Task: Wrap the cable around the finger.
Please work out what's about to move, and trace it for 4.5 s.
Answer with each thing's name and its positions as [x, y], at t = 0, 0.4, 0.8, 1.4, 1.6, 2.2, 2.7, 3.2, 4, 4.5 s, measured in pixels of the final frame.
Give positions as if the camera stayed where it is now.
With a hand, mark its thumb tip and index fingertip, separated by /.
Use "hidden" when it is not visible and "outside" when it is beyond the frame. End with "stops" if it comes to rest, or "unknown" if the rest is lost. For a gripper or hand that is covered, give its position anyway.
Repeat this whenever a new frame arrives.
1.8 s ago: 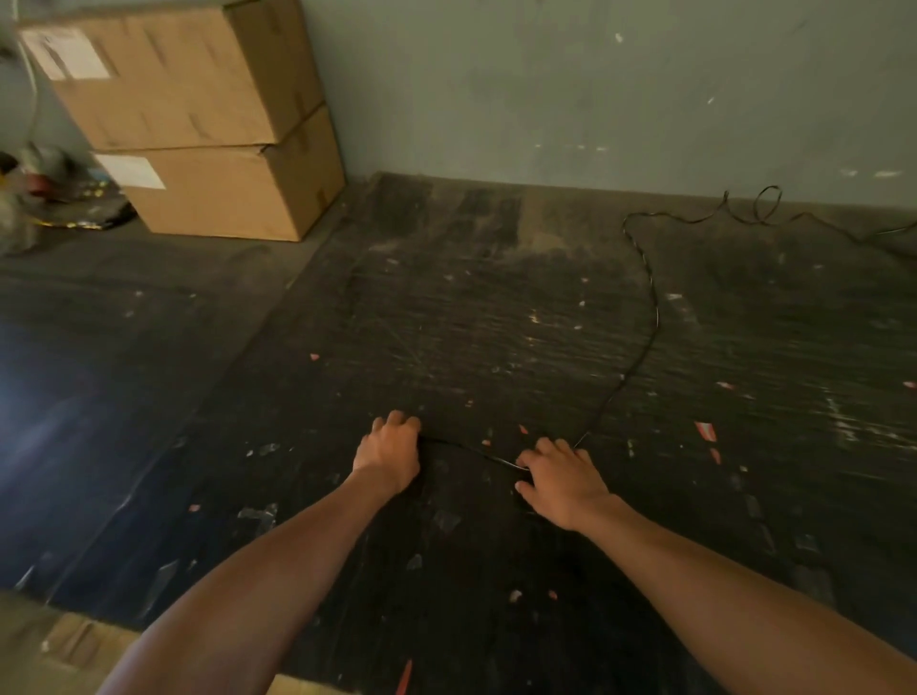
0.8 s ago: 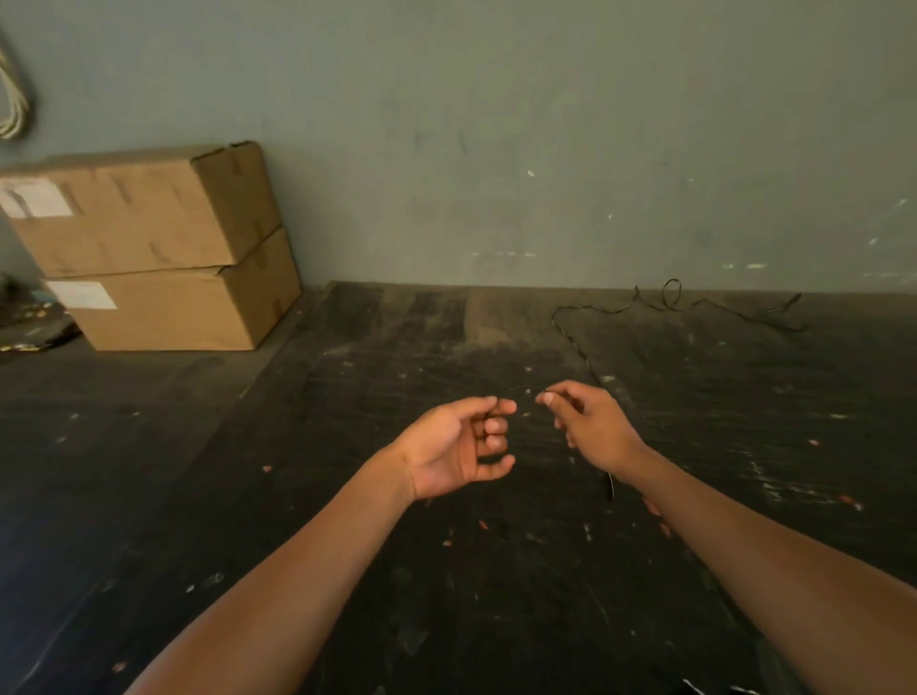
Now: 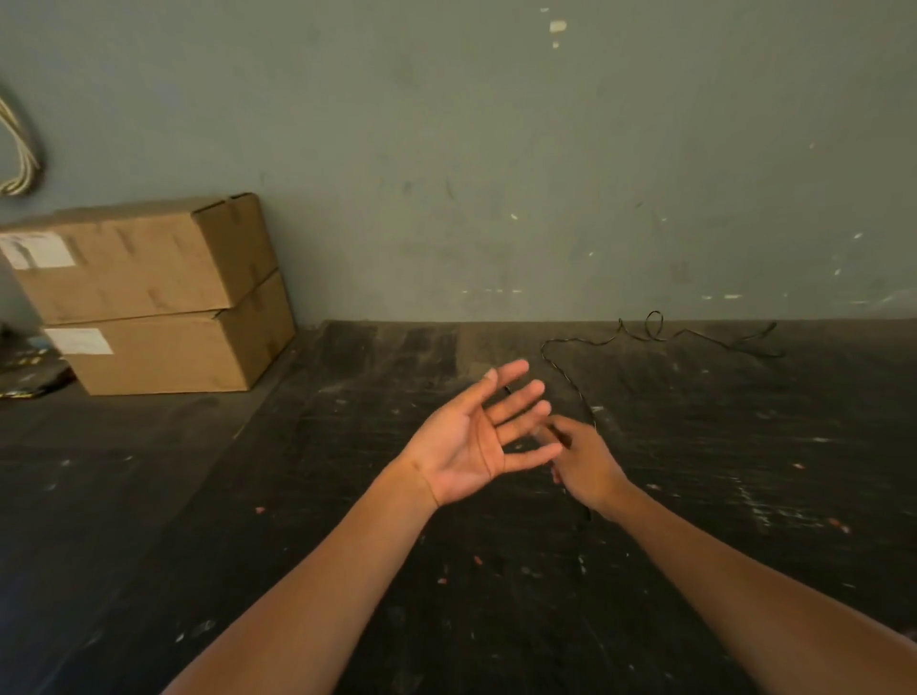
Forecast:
black cable: [582, 400] [575, 435] [601, 433] [615, 459] [534, 405] [496, 424] [510, 428] [519, 435] [522, 397] [504, 374]
left hand: [504, 376]/[535, 368] [478, 331]/[500, 315] [515, 414]/[544, 404] [542, 401]/[586, 387] [551, 364]/[595, 345] [513, 335]/[544, 318] [526, 400]/[556, 392] [536, 410]/[571, 402] [548, 360]/[596, 344] [516, 325]/[550, 307]
right hand: [533, 428]/[523, 435] [498, 502]/[487, 506] [544, 379]/[537, 383] [564, 373]/[556, 386] [553, 443]/[543, 461] [493, 475]/[495, 507] [538, 368]/[541, 370] [551, 339]/[546, 348] [548, 441]/[541, 462] [479, 482]/[477, 507]

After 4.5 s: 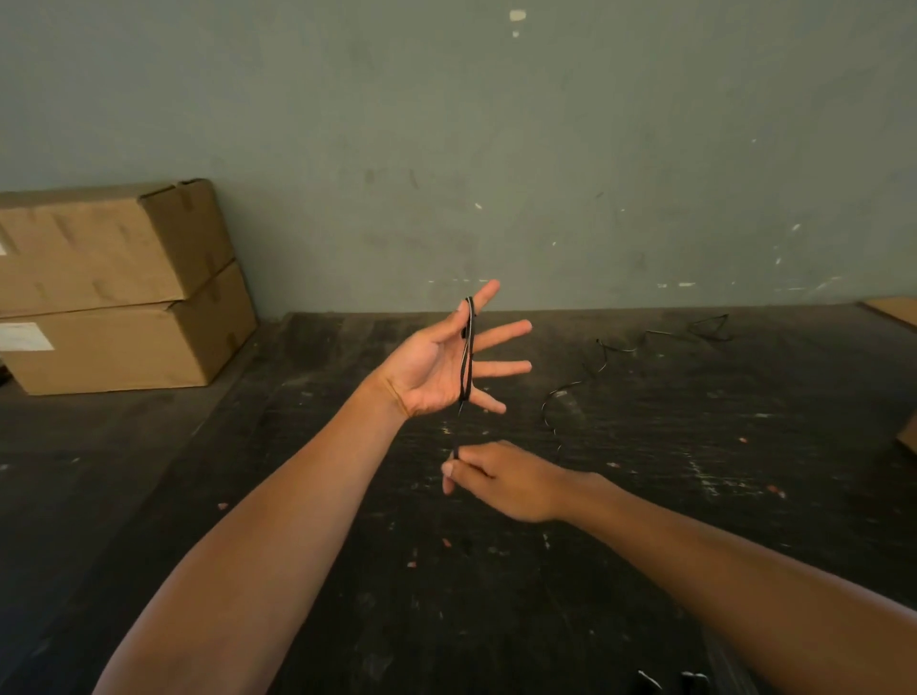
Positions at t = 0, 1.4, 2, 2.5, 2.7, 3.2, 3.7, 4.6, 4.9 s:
black cable: [467, 358] [491, 419] [493, 368] [508, 414] [500, 377] [461, 364] [486, 415] [488, 418] [498, 388]
left hand: [477, 309]/[510, 291] [511, 377]/[557, 372] [515, 323]/[565, 314] [539, 374]/[594, 387] [530, 335]/[584, 340] [468, 315]/[508, 308] [505, 374]/[544, 372] [509, 375]/[555, 371] [516, 343]/[566, 333]
right hand: [443, 463]/[442, 488] [524, 376]/[520, 391] [477, 428]/[471, 458] [561, 332]/[555, 352] [533, 403]/[527, 422] [459, 465]/[462, 489] [513, 344]/[514, 346] [527, 342]/[519, 346] [505, 431]/[497, 448]

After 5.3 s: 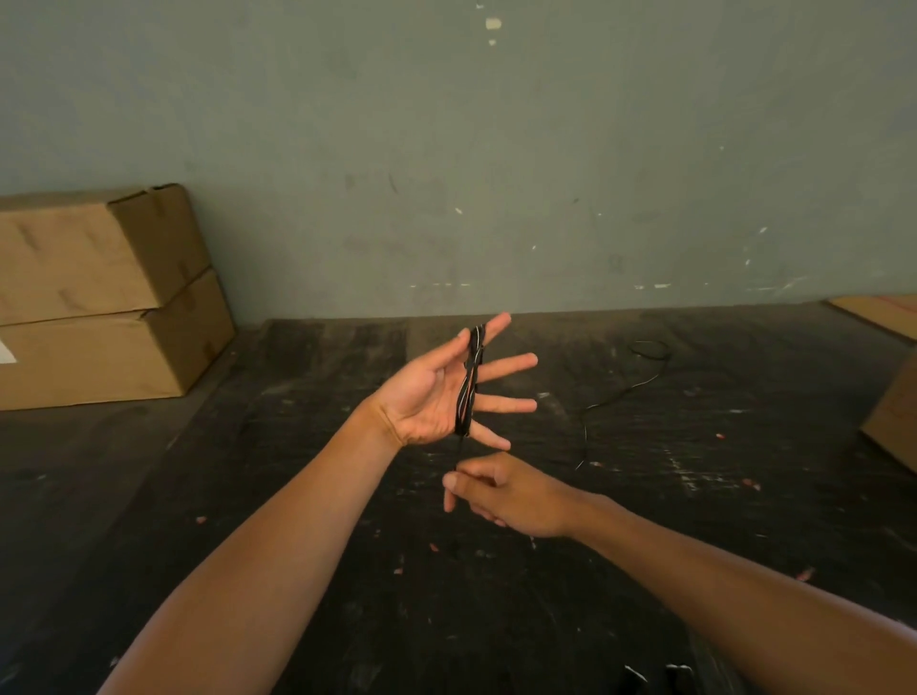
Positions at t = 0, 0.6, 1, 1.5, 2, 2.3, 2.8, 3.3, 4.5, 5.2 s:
black cable: [470, 381] [478, 426] [486, 416] [479, 379] [465, 391] [477, 419] [498, 421] [493, 366] [477, 442] [477, 461]
left hand: [482, 336]/[521, 326] [495, 382]/[532, 378] [507, 374]/[551, 367] [497, 334]/[537, 323] [475, 345]/[510, 337] [491, 378]/[527, 380] [522, 383]/[566, 374] [513, 324]/[557, 312] [495, 400]/[533, 394] [505, 421]/[546, 417]
right hand: [446, 476]/[448, 505] [499, 358]/[502, 360] [524, 352]/[518, 362] [455, 462]/[447, 487] [460, 448]/[466, 471] [497, 369]/[500, 377] [521, 350]/[517, 358] [462, 468]/[457, 494] [507, 361]/[512, 358] [529, 317]/[529, 327]

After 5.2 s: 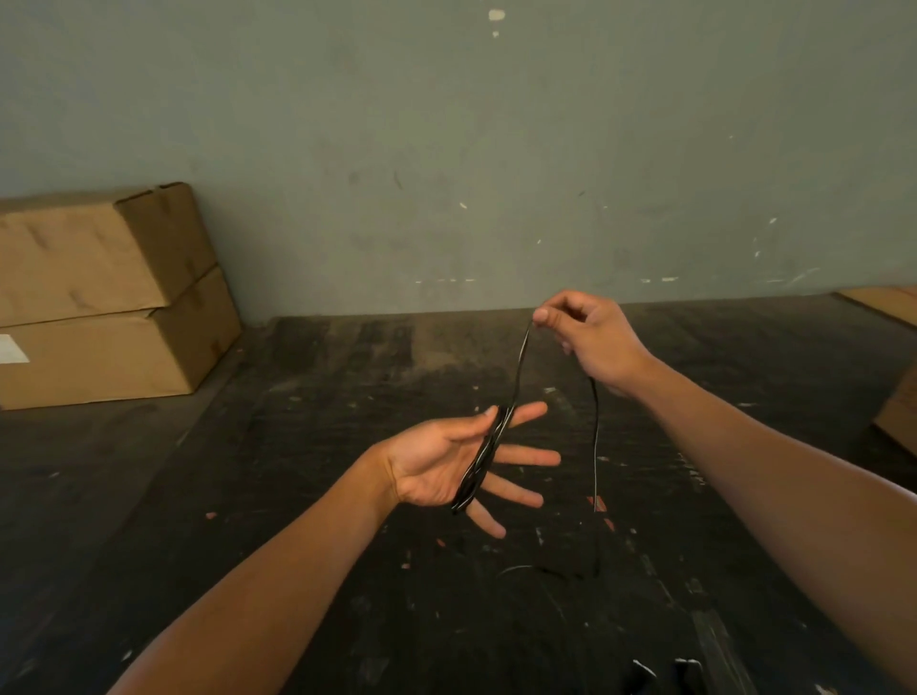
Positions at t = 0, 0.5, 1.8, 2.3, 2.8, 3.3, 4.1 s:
black cable: [483, 457] [482, 407] [480, 424] [490, 405] [476, 363] [454, 393] [483, 449]
left hand: [510, 416]/[552, 413] [502, 362]/[549, 349] [494, 384]/[531, 377] [512, 363]/[566, 351] [487, 318]/[530, 299] [458, 347]/[491, 338] [503, 410]/[538, 406]
right hand: [534, 311]/[534, 322] [500, 440]/[494, 458] [497, 351]/[506, 351] [518, 357]/[512, 373] [471, 448]/[481, 487] [475, 457]/[475, 467] [515, 360]/[510, 364]

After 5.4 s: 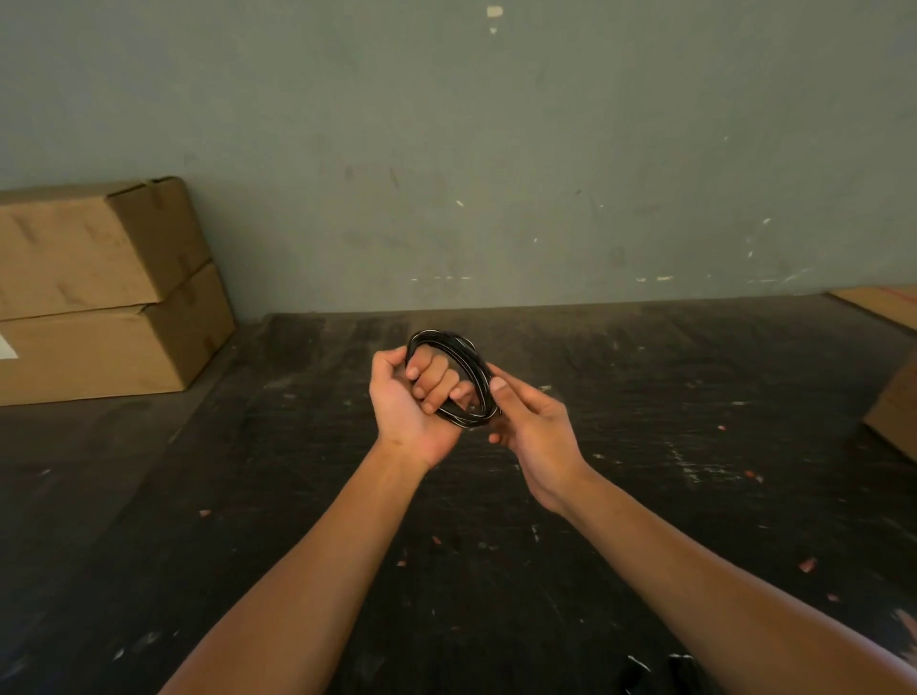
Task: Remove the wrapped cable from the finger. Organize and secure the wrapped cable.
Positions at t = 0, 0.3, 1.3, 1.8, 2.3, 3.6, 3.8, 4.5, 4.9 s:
black cable: [453, 378] [475, 386] [523, 464] [555, 563] [540, 610] [543, 576] [537, 575] [532, 539] [532, 526]
black binder clip: [632, 672] [632, 672] [632, 672] [632, 672] hidden [558, 552] [552, 542] [540, 510] [538, 509]
left hand: [413, 346]/[413, 377] [429, 377]/[451, 398] [496, 430]/[514, 437] [544, 518]/[559, 532] [531, 557]/[541, 565] [543, 533]/[551, 543] [536, 525]/[545, 533] [519, 491]/[529, 496] [512, 483]/[510, 478]
right hand: [495, 385]/[481, 365] [515, 377]/[502, 356] [537, 431]/[526, 416] [564, 529]/[562, 519] [616, 678]/[625, 659] [563, 546]/[550, 537] [559, 535]/[553, 533] [548, 514]/[546, 513] [542, 534]/[541, 517]

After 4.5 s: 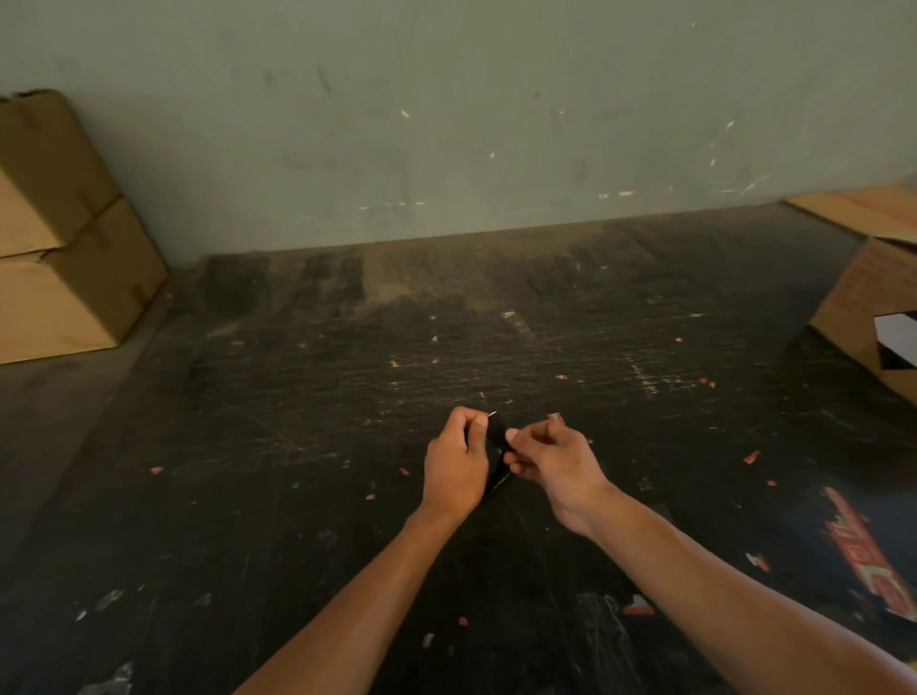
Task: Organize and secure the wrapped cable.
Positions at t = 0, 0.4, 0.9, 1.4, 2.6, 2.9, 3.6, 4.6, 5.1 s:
black cable: [496, 461] [495, 449] [500, 446] [501, 450] [505, 469] [505, 474] [518, 421] [529, 466] [527, 489]
black binder clip: [497, 433] [496, 432] [497, 433] [489, 411] [501, 422] [510, 432] [564, 413] [567, 487] [552, 512]
black binder clip: [639, 564] [639, 564] [639, 564] [639, 564] [639, 564] [639, 564] [639, 564] [639, 564] [629, 537]
left hand: [480, 417]/[490, 421] [473, 409]/[471, 404] [481, 416]/[484, 415] [480, 421]/[478, 414] [494, 427]/[503, 435] [497, 434]/[507, 442] [493, 445]/[503, 444] [511, 435]/[525, 442] [521, 450]/[528, 457]
right hand: [510, 436]/[508, 436] [505, 455]/[504, 439] [493, 448]/[490, 454] [499, 443]/[492, 434] [511, 428]/[505, 413] [512, 434]/[505, 407] [566, 414]/[558, 414] [611, 511]/[607, 507] [617, 544]/[612, 528]

